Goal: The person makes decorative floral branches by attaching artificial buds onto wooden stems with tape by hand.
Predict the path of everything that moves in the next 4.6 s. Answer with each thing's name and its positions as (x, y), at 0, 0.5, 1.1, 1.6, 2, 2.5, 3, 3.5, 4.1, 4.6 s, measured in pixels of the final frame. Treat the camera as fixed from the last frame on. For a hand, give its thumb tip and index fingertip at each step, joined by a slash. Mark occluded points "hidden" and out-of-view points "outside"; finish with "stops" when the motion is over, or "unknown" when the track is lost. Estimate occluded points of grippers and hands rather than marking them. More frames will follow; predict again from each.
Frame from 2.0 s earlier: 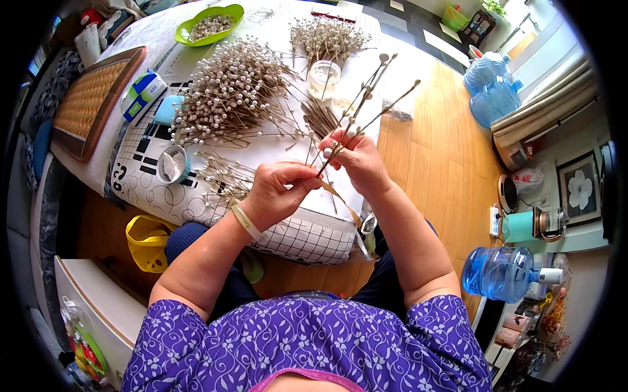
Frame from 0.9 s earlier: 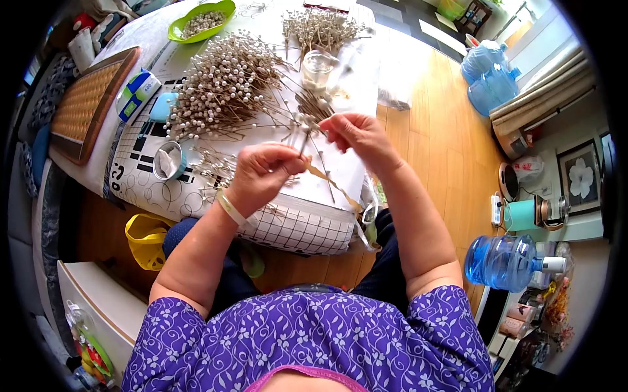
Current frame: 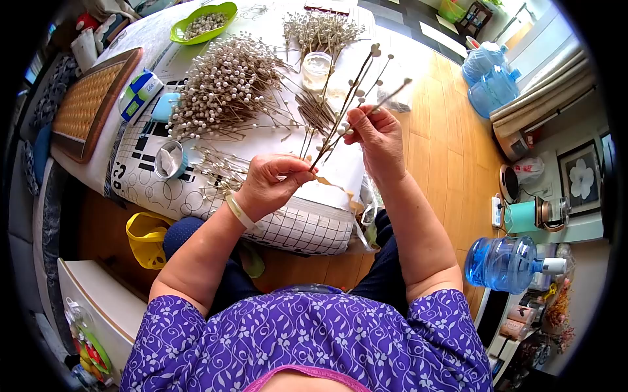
bunch of stems with white buds: (348, 113) (350, 115) (361, 142) (359, 141) (360, 145) (357, 141) (333, 106) (334, 99) (326, 102) (328, 101)
strip of tan floral tape: (334, 187) (333, 186) (337, 190) (339, 191) (340, 190) (331, 188) (330, 174) (336, 176) (343, 179) (345, 181)
left hand: (309, 177)/(313, 174) (309, 173)/(313, 170) (311, 174)/(314, 170) (311, 172)/(313, 170) (311, 172)/(315, 169) (302, 165)/(306, 161) (298, 156)/(303, 150) (304, 162)/(307, 156) (309, 163)/(311, 159) (310, 164)/(312, 161)
right hand: (356, 111)/(352, 114) (323, 125)/(323, 125) (328, 122)/(328, 126) (328, 126)/(327, 127) (335, 124)/(331, 121) (311, 145)/(305, 139) (320, 129)/(322, 133) (308, 141)/(306, 141) (325, 127)/(321, 131) (332, 119)/(324, 126)

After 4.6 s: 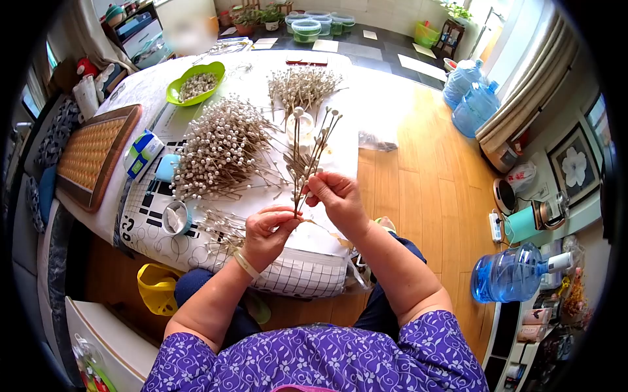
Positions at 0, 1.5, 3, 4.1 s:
bunch of stems with white buds: (306, 165) (291, 168) (303, 164) (258, 156)
strip of tan floral tape: (329, 232) (310, 223) (304, 228) (273, 217)
left hand: (297, 220)/(299, 217) (282, 208)/(286, 206) (283, 211)/(287, 213) (242, 197)/(245, 200)
right hand: (311, 181)/(305, 188) (292, 205)/(291, 203) (295, 189)/(293, 192) (310, 171)/(315, 170)

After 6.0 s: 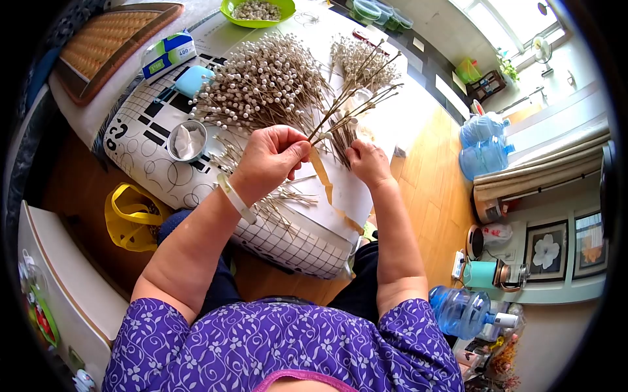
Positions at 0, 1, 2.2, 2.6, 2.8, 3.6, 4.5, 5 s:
bunch of stems with white buds: (343, 108) (333, 90) (329, 88) (371, 124) (371, 130) (346, 118) stops
strip of tan floral tape: (327, 186) (322, 176) (324, 178) (334, 198) (339, 200) (344, 190) stops
thin wooden stick: (349, 149) hidden (383, 113) (324, 140) (325, 147) (346, 157) stops
left hand: (309, 144)/(309, 147) (300, 133)/(301, 136) (302, 132)/(303, 137) (330, 164)/(332, 166) (331, 171)/(334, 168) (320, 158)/(323, 151) stops
right hand: (350, 150)/(354, 152) (368, 94)/(366, 94) (402, 126)/(401, 126) (347, 155)/(347, 151) (344, 154)/(344, 152) (370, 162)/(369, 163) stops

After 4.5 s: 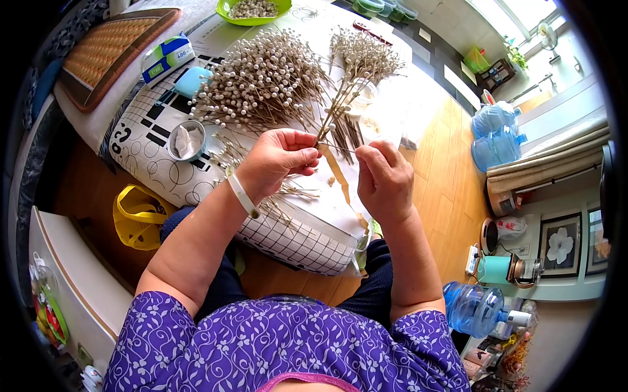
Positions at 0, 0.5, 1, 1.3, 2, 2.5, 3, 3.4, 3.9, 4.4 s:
bunch of stems with white buds: (339, 106) (342, 107) (343, 109) (344, 113) (346, 116) (341, 104) (355, 117) (360, 121) (365, 119) (369, 122)
thin wooden stick: (339, 148) (341, 147) (340, 149) (340, 151) (341, 152) (389, 122) hidden hidden hidden hidden
left hand: (314, 151)/(318, 143) (316, 152)/(319, 143) (316, 152)/(319, 144) (317, 155)/(320, 148) (319, 157)/(322, 150) (312, 149)/(315, 142) (321, 163)/(326, 153) (326, 165)/(331, 156) (319, 161)/(328, 156) (320, 161)/(323, 153)
right hand: (367, 158)/(363, 153) (368, 153)/(367, 153) (366, 153)/(365, 151) (369, 153)/(365, 151) (371, 155)/(366, 153) (402, 131)/(400, 131) (355, 135)/(345, 135) (354, 131)/(348, 136) (346, 132)/(343, 138) (348, 131)/(344, 137)

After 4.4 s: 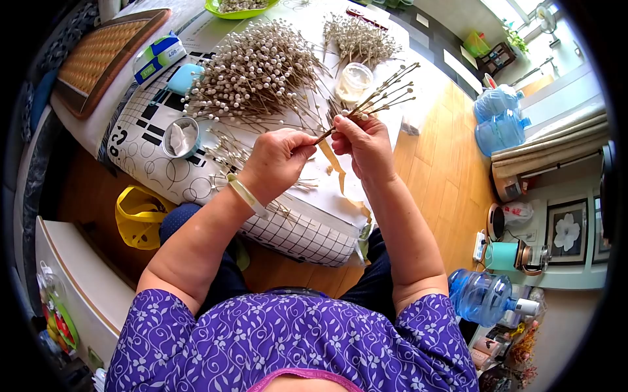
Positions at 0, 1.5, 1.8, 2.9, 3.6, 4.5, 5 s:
left hand: (314, 149)/(317, 140) (319, 141)/(327, 134) (318, 140)/(322, 137) (315, 143)/(318, 153) (316, 147)/(313, 148) (306, 147)/(304, 147) (315, 149)/(316, 154)
right hand: (341, 117)/(337, 123) (327, 131)/(321, 140) (326, 133)/(323, 143) (324, 138)/(326, 147) (323, 139)/(318, 142) (321, 141)/(317, 142) (322, 139)/(321, 146)

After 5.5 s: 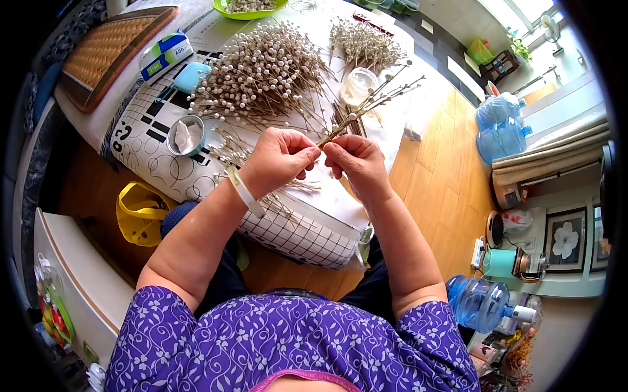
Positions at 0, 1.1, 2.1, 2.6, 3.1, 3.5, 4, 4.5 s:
bunch of stems with white buds: (361, 111) (359, 106) (327, 103) (328, 95) (321, 93) (329, 96) (324, 97) (323, 100)
left hand: (319, 152)/(320, 157) (324, 155)/(321, 158) (325, 148)/(331, 147) stops
right hand: (329, 146)/(326, 150) (327, 145)/(324, 151) (322, 159)/(321, 156) (320, 157)/(321, 161) (320, 157)/(321, 158) (318, 158)/(320, 160) (320, 160)/(320, 165) (321, 162)/(322, 166)

